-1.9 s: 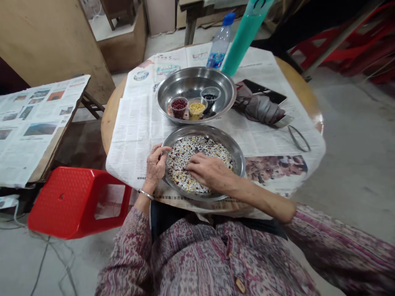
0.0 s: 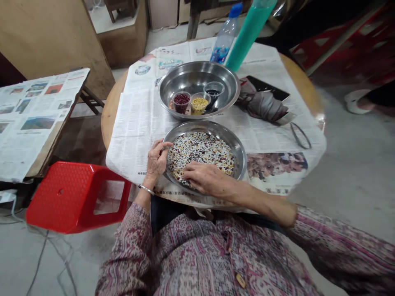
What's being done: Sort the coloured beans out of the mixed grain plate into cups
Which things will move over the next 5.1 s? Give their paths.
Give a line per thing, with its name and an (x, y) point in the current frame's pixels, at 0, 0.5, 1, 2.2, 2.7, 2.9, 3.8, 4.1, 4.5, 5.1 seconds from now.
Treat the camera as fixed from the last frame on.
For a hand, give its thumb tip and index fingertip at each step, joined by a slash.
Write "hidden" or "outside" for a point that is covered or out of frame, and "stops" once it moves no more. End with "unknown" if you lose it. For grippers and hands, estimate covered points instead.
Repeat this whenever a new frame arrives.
right hand: (192, 178)/(189, 183) (217, 157)/(209, 155) (183, 143)/(181, 138) (194, 154)/(189, 156) (189, 165)/(187, 165) (190, 171)/(184, 174) (206, 179)/(202, 184) (193, 163)/(185, 157) (184, 152)/(183, 149) (210, 172)/(207, 177)

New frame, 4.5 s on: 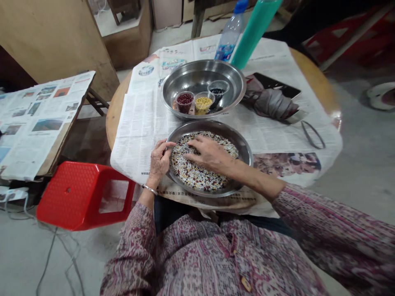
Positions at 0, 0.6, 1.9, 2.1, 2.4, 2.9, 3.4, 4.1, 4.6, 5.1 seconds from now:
right hand: (187, 152)/(186, 150) (214, 172)/(211, 178) (212, 149)/(207, 151) (203, 153)/(200, 150) (182, 174)/(181, 174) (223, 174)/(221, 181) (213, 149)/(209, 146) (188, 164)/(184, 165) (199, 179)/(193, 178) (198, 148)/(194, 148)

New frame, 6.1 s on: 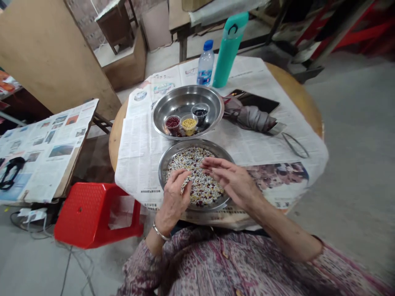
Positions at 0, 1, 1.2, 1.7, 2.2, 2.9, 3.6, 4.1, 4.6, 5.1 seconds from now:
left hand: (190, 182)/(193, 173) (182, 178)/(189, 177) (184, 182)/(181, 168) (203, 173)/(210, 170) (200, 169)/(204, 166) (205, 168)/(209, 166) (201, 183)/(208, 181) (189, 177)/(192, 173) (211, 171)/(215, 165) (207, 200)/(210, 189)
right hand: (211, 168)/(206, 161) (212, 169)/(208, 169) (225, 169)/(219, 163) (226, 172)/(221, 163) (227, 171)/(221, 163) stops

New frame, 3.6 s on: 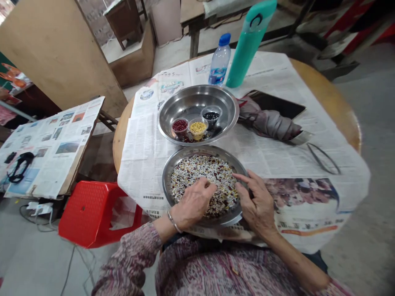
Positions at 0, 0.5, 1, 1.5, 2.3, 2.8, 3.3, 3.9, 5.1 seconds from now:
left hand: (208, 193)/(215, 191) (195, 186)/(198, 181) (219, 181)/(224, 174) (214, 213)/(217, 201) (218, 177)/(223, 175) (205, 193)/(196, 182) (207, 186)/(212, 188) (207, 192)/(210, 180) (208, 184)/(202, 172)

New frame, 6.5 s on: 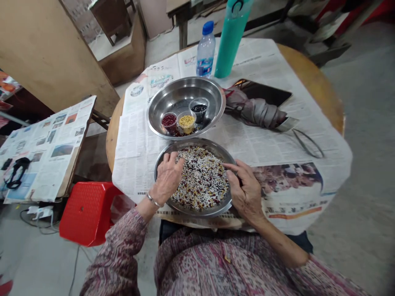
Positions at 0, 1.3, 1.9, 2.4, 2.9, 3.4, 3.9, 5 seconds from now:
left hand: (182, 168)/(185, 162) (198, 174)/(203, 170) (182, 190)/(180, 183) (206, 178)/(213, 177) (177, 191)/(178, 195) (202, 182)/(209, 174) (211, 169)/(216, 169) (174, 172)/(177, 171)

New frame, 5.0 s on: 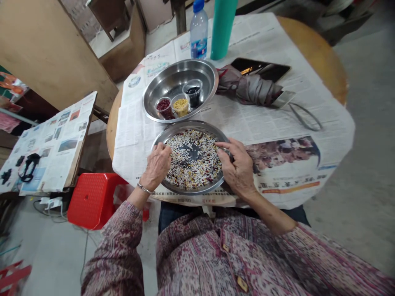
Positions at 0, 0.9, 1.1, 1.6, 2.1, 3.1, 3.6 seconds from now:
mixed grains and coloured beans: (193, 159) (189, 157) (191, 160) (191, 161) (191, 160) (186, 162) (185, 163)
left hand: (169, 156)/(173, 155) (201, 181)/(204, 185) (189, 158)/(193, 155) (212, 150)/(208, 139) (182, 170)/(184, 171) (172, 166)/(172, 168) (167, 167)/(169, 169)
right hand: (219, 150)/(213, 146) (219, 151)/(213, 146) (218, 151)/(213, 146) (225, 148)/(216, 143) (224, 148)/(216, 143) (193, 161)/(194, 164) (187, 170)/(184, 174)

